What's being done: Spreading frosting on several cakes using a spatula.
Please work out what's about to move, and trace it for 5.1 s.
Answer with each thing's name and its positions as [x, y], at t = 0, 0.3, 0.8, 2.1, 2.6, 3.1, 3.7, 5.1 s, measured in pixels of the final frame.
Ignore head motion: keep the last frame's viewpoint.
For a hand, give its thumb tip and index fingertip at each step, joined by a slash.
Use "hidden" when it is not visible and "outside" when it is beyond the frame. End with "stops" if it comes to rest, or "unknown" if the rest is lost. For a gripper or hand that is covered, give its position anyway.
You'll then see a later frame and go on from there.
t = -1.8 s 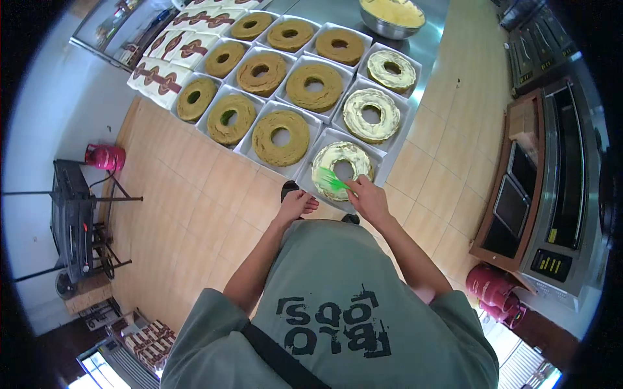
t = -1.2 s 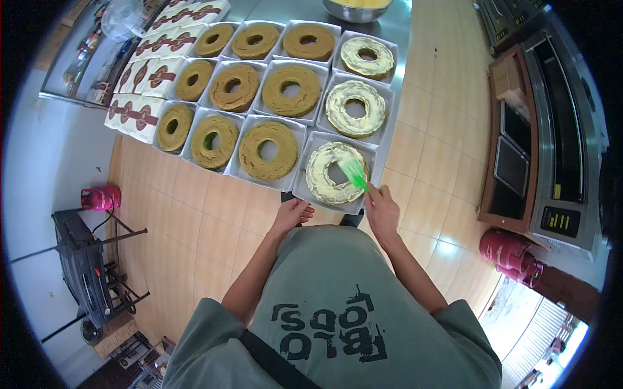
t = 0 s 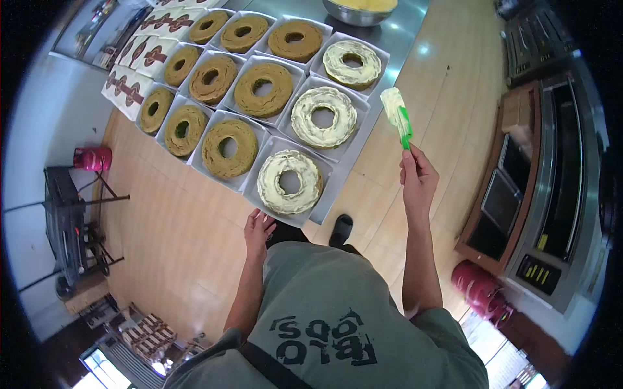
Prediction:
green plastic spatula: [403, 127] [430, 96] [363, 2] [309, 151] [313, 167] [308, 175] [291, 143] [283, 141]
left hand: [259, 213]/[264, 209] [262, 219]/[268, 214] [275, 238]/[281, 231] [320, 202]/[309, 222] stops
right hand: [407, 158]/[403, 147] [433, 117]/[431, 107] [375, 5]/[376, 6] [316, 133]/[307, 141] [312, 148]/[307, 159] [305, 156]/[299, 167] [290, 131]/[285, 142] [284, 124]/[278, 131]

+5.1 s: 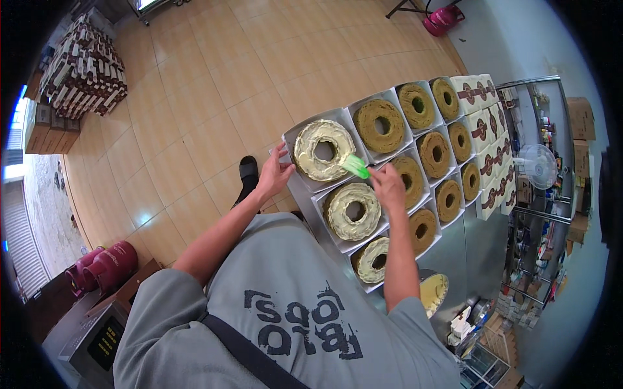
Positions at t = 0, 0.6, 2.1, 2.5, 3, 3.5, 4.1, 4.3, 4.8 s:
green plastic spatula: [361, 170] [358, 165] [324, 159] [331, 155] [343, 153] [344, 178] [413, 258] [427, 302] [418, 278]
left hand: [293, 168]/[284, 144] [293, 168]/[284, 144] [294, 166]/[285, 144] [294, 169]/[286, 146] [295, 171]/[285, 150] [292, 169]/[282, 150] [290, 177]/[290, 179] [313, 194]/[311, 195] [273, 195]/[271, 192]
right hand: [374, 179]/[371, 171] [364, 187]/[362, 179] [336, 163]/[334, 153] [342, 163]/[342, 154] [340, 169]/[341, 161] [347, 198]/[351, 187] [400, 275]/[403, 271] [418, 310]/[419, 310] [414, 285]/[411, 286]

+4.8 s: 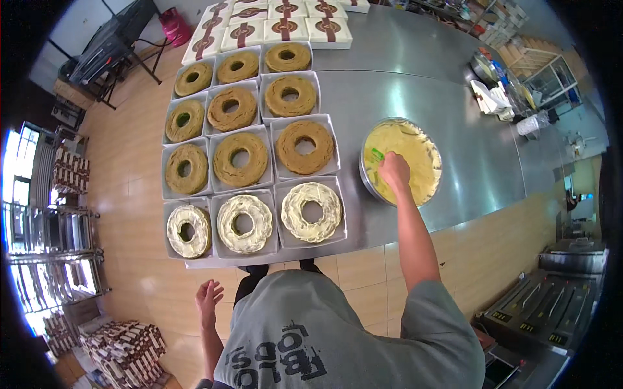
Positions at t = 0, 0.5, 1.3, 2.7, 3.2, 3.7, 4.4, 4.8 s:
green plastic spatula: [379, 156] [392, 153] hidden [170, 187] [187, 179] [173, 184] [181, 192] [182, 198]
left hand: [212, 284]/[215, 281] [235, 331]/[238, 333] [212, 330]/[216, 330] [115, 187]/[119, 184] [146, 150]/[150, 152] [161, 161]/[162, 163] [168, 169]/[169, 174] [172, 168]/[174, 172]
right hand: [385, 163]/[387, 166] [401, 159]/[397, 160] [218, 149]/[215, 140] [166, 200]/[170, 195] [178, 193]/[184, 192] [162, 198]/[168, 193] [176, 205]/[181, 200] [184, 210]/[186, 201]

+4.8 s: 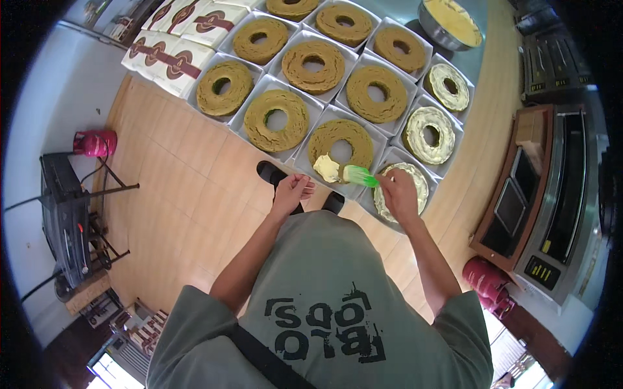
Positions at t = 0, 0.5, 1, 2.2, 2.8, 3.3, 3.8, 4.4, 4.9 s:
green plastic spatula: [366, 178] [342, 165] [347, 139] [344, 151] [348, 147] [341, 145] [325, 166] [330, 174] [347, 150]
left hand: [306, 178]/[309, 180] [308, 175]/[309, 180] [309, 177]/[308, 183] [306, 177]/[306, 182] [235, 169]/[236, 174] [217, 171]/[216, 177] [220, 167]/[224, 170] [217, 172]/[220, 176] [218, 173]/[218, 177]
right hand: [381, 184]/[376, 174] [361, 168]/[350, 161] [362, 148]/[356, 138] [356, 166]/[358, 160] [344, 163]/[350, 164] [343, 152]/[352, 156] [328, 187]/[335, 180] [340, 189]/[340, 179] [348, 170]/[352, 162]

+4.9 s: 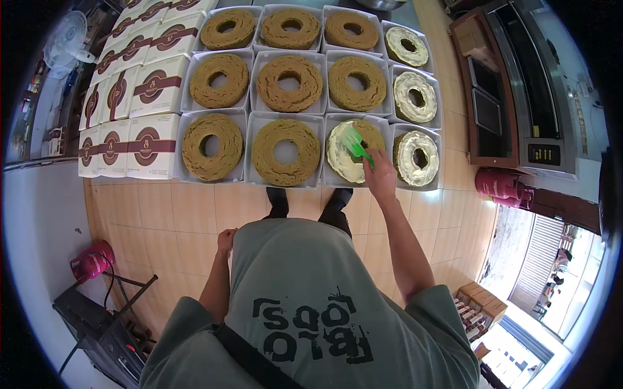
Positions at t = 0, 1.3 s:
green plastic spatula: [357, 148] [376, 147]
right hand: [367, 164]/[367, 156] [378, 158]/[379, 150]

